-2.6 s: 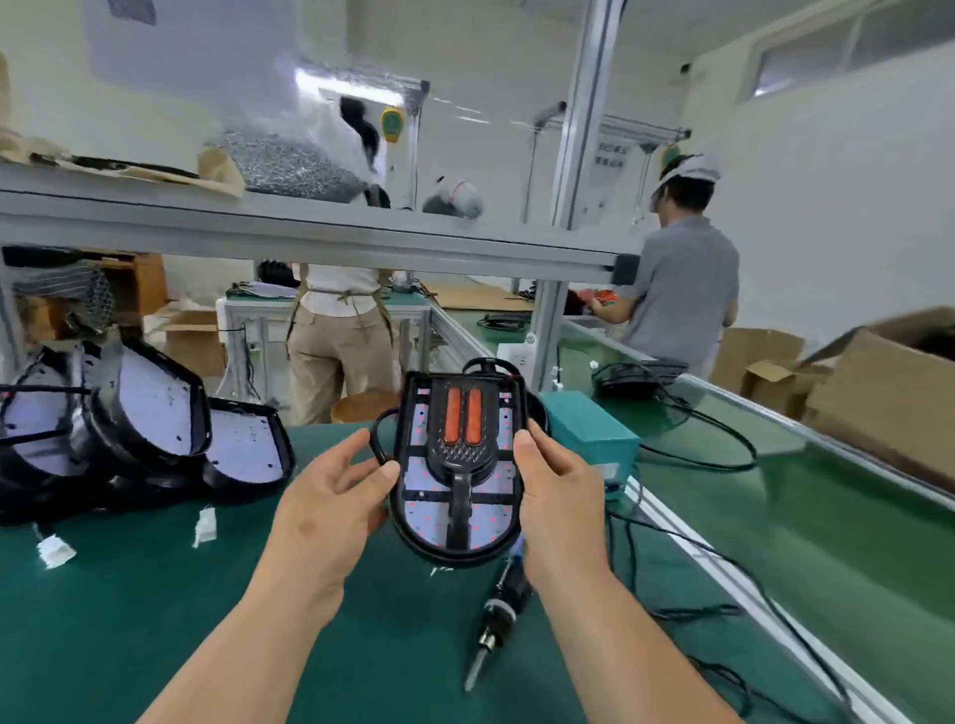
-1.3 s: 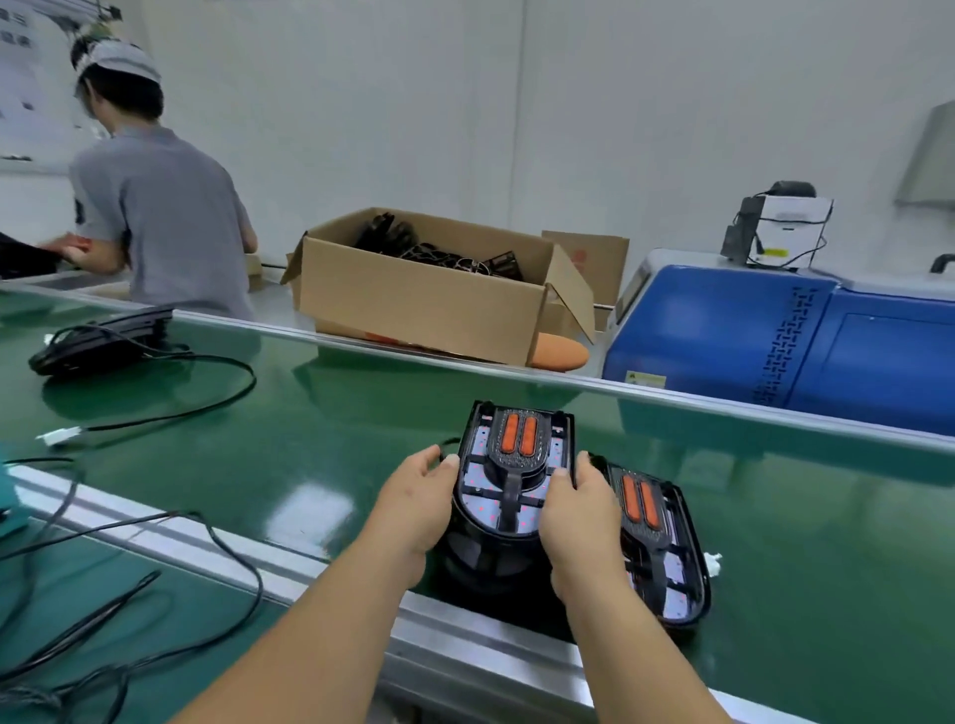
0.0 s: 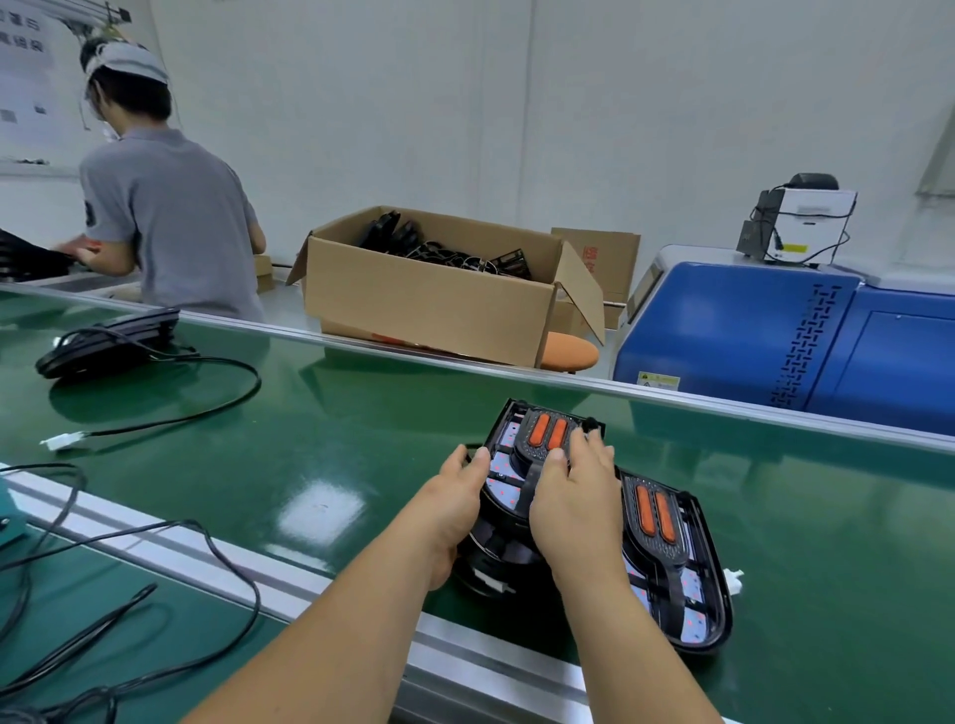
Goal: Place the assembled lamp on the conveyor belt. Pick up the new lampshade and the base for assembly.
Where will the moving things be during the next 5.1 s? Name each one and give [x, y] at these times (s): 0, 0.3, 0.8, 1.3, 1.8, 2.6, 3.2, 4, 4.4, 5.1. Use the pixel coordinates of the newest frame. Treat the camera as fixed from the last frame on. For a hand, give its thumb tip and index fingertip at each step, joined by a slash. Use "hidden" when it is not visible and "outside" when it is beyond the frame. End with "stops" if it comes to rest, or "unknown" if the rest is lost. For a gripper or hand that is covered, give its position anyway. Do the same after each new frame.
left hand: [482, 446]/[464, 442] [464, 434]/[449, 431] outside unknown
right hand: [557, 449]/[571, 423] [558, 457]/[579, 425] [89, 507]/[126, 439] outside unknown

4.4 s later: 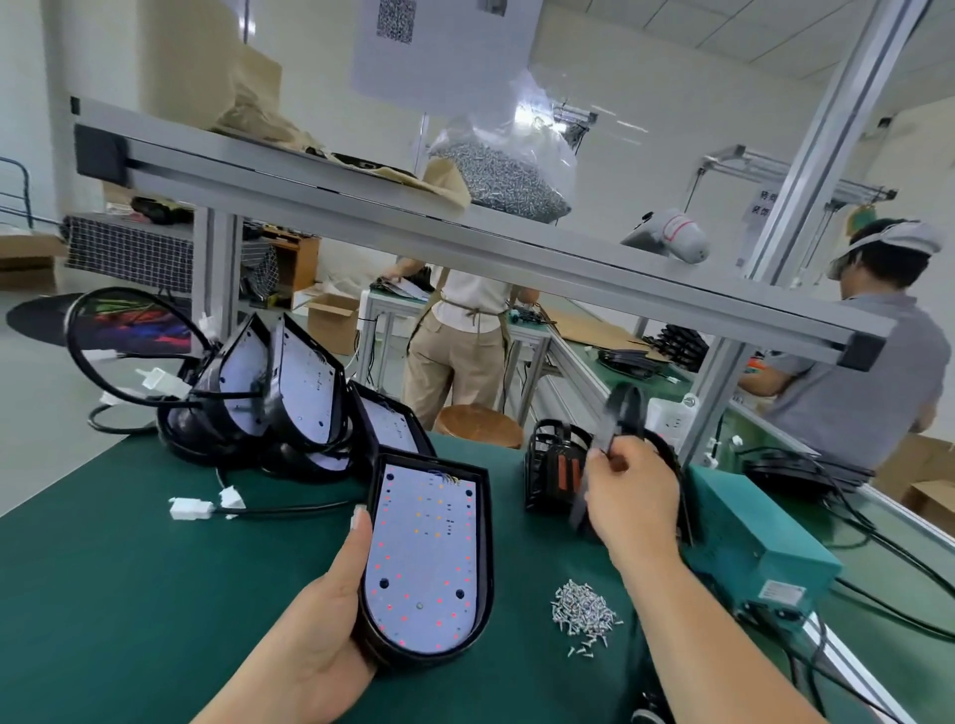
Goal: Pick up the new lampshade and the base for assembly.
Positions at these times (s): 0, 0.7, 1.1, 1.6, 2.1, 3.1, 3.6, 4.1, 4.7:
black lamp base with white LED board and cable: [427, 555] [427, 572] [422, 556] [460, 557] [499, 598] [414, 548] [450, 503] [397, 597] [417, 609]
black lampshade frame with orange strips: [609, 448] [434, 534] [425, 534] [464, 536] [536, 565] [415, 525] [449, 487] [388, 585] [409, 601]
left hand: [365, 506]/[429, 525] [371, 509]/[440, 527] [407, 573]/[419, 525] [408, 524]/[448, 515] [353, 500]/[360, 495] [413, 536]/[409, 522] [345, 500]/[449, 583] [220, 471]/[260, 490] [395, 555]/[402, 551]
right hand: [595, 447]/[593, 466] [506, 537]/[470, 528] [462, 507]/[460, 508] [464, 527]/[460, 506] [541, 567]/[491, 546] [422, 533]/[448, 529] [476, 556]/[468, 528] [435, 628]/[443, 582] [465, 612]/[466, 557]

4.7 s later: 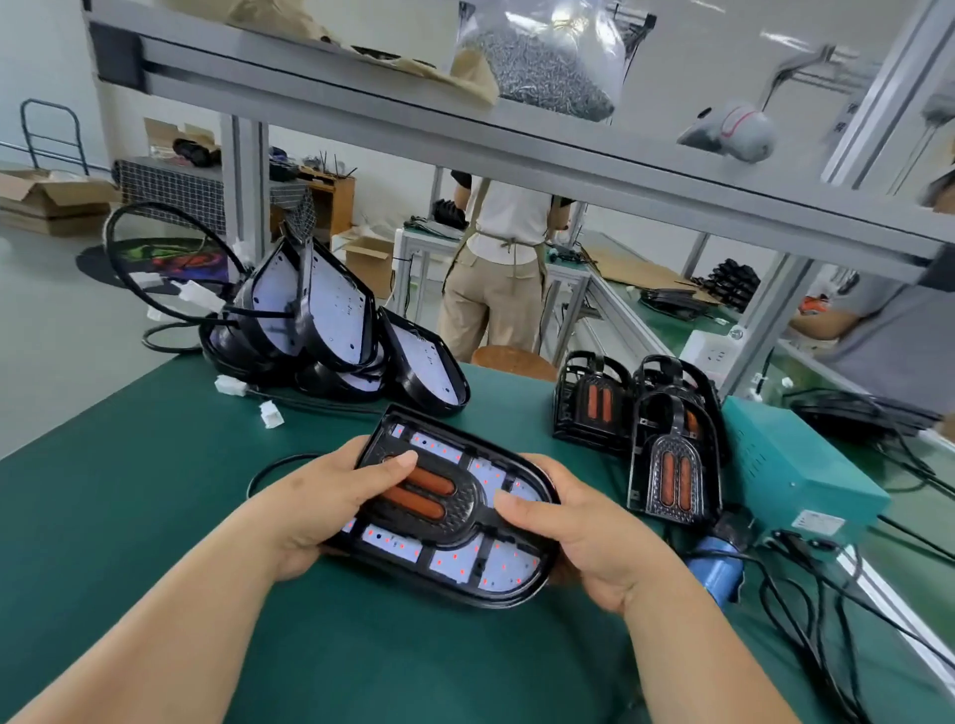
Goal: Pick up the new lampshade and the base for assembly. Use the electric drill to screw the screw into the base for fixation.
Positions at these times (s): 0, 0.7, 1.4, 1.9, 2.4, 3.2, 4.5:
black lamp base with white LED board and cable: [440, 511] [471, 533] [494, 578] [494, 575] [524, 611] [593, 633] [593, 633]
black lampshade frame with orange strips: [433, 503] [458, 518] [485, 559] [484, 555] [510, 592] [545, 608] [545, 608]
blue and black electric screwdriver: [716, 567] [716, 567] [732, 594] [823, 601] [823, 493] [850, 550] [867, 560]
left hand: [419, 461]/[427, 460] [440, 485]/[454, 496] [456, 513]/[465, 527] [456, 508]/[459, 535] [481, 525]/[462, 533] [594, 446]/[584, 457] [648, 499]/[657, 518]
right hand: [485, 514]/[489, 468] [525, 477]/[558, 500] [690, 570]/[708, 598] [837, 530]/[819, 570] [847, 440]/[791, 453] [879, 504]/[837, 516] [897, 515]/[831, 519]

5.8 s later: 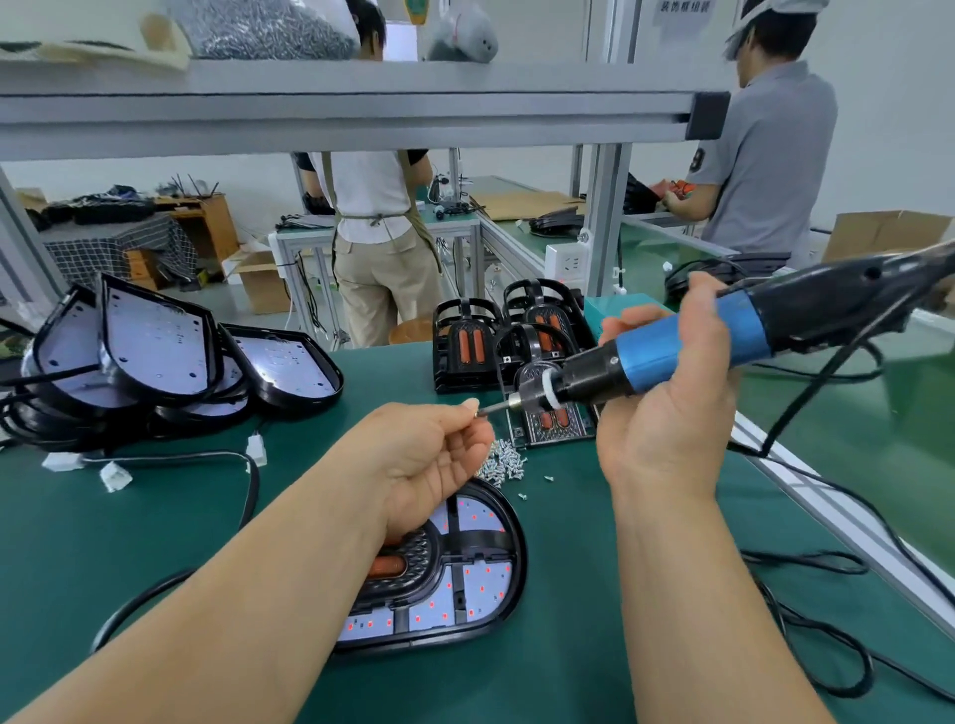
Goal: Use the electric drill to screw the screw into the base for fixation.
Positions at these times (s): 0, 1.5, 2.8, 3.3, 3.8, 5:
black lamp base with white LED board and cable: [433, 575] [391, 486] [374, 514] [389, 515] [391, 533] [389, 535]
black lampshade frame with orange strips: [418, 564] [388, 480] [391, 497] [403, 496] [408, 517] [410, 517]
blue and black electric screwdriver: [679, 343] [578, 298] [502, 283] [484, 308] [458, 317] [442, 322]
small silver screw: [477, 413] [405, 391] [376, 412] [384, 428] [391, 447] hidden
left hand: [481, 409]/[484, 421] [382, 454]/[308, 453] [384, 461]/[367, 391] [395, 461]/[393, 440] [402, 481]/[407, 459] [403, 480]/[393, 459]
right hand: [684, 291]/[679, 284] [543, 259]/[570, 250] [461, 246]/[490, 236] [426, 287]/[456, 279] [410, 303]/[433, 295] [385, 311]/[413, 305]

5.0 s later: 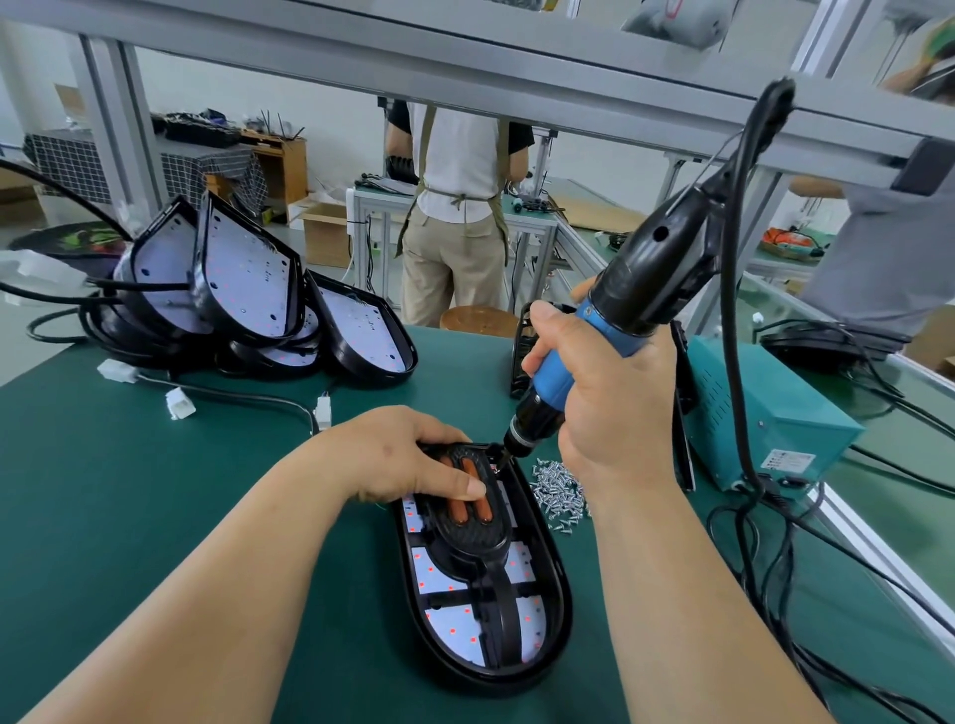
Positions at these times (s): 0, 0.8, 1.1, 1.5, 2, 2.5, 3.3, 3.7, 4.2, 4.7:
black lamp base with white LED board and cable: [482, 564] [482, 564] [482, 564] [459, 545] [487, 549] stops
black lampshade frame with orange strips: [475, 531] [475, 531] [476, 532] [454, 514] [443, 496] stops
blue and black electric screwdriver: [600, 336] [600, 337] [603, 339] [719, 384] [787, 503] [802, 519] [813, 516] [819, 518] [821, 515] [826, 514]
left hand: [484, 493]/[479, 467] [482, 495]/[485, 470] [482, 496]/[489, 472] [461, 480]/[443, 418] [562, 506]/[571, 506] [588, 523]/[605, 533] [605, 471]/[600, 488] [614, 458]/[599, 484] stops
right hand: [535, 307]/[570, 308] [538, 309]/[575, 308] [539, 310]/[574, 303] [705, 319]/[719, 334] [809, 444]/[797, 465] [827, 463]/[808, 476] [825, 462]/[813, 476] [839, 462]/[822, 478] [842, 459]/[824, 475] [847, 456]/[831, 475]

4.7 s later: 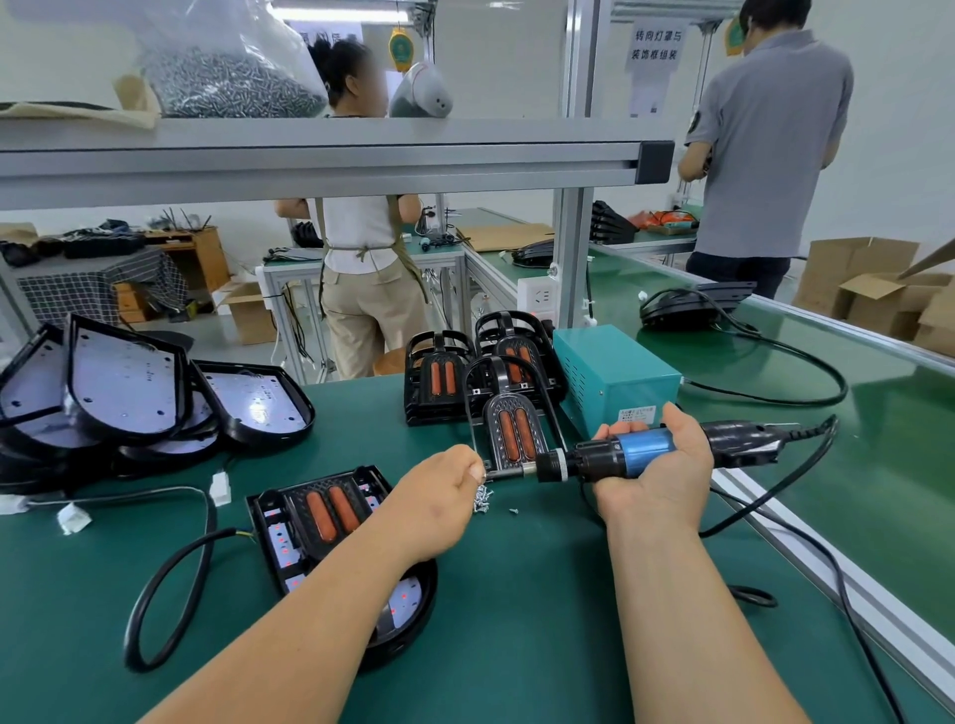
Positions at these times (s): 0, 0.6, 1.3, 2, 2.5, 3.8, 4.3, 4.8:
black lamp base with white LED board and cable: [334, 555] [334, 555] [334, 555] [356, 563] [337, 550] [342, 538] stops
black lampshade frame with orange strips: [334, 531] [334, 531] [334, 531] [362, 536] [368, 517] [384, 504] stops
blue and black electric screwdriver: [649, 452] [648, 448] [654, 452] [630, 451] [509, 444] [424, 465] [390, 475] [346, 488]
small silver screw: [486, 476] [486, 476] [484, 474] [475, 476] [337, 560] [257, 600] hidden hidden
left hand: [477, 457]/[471, 481] [479, 458]/[471, 487] [417, 389]/[415, 355] [325, 520]/[342, 525] [313, 489]/[311, 454] [353, 499]/[314, 423] [344, 498]/[307, 422] [344, 496]/[310, 424]
right hand: [650, 401]/[647, 419] [646, 397]/[645, 416] [654, 401]/[652, 419] [635, 401]/[634, 419] [500, 385]/[507, 394] [401, 434]/[418, 391] unknown

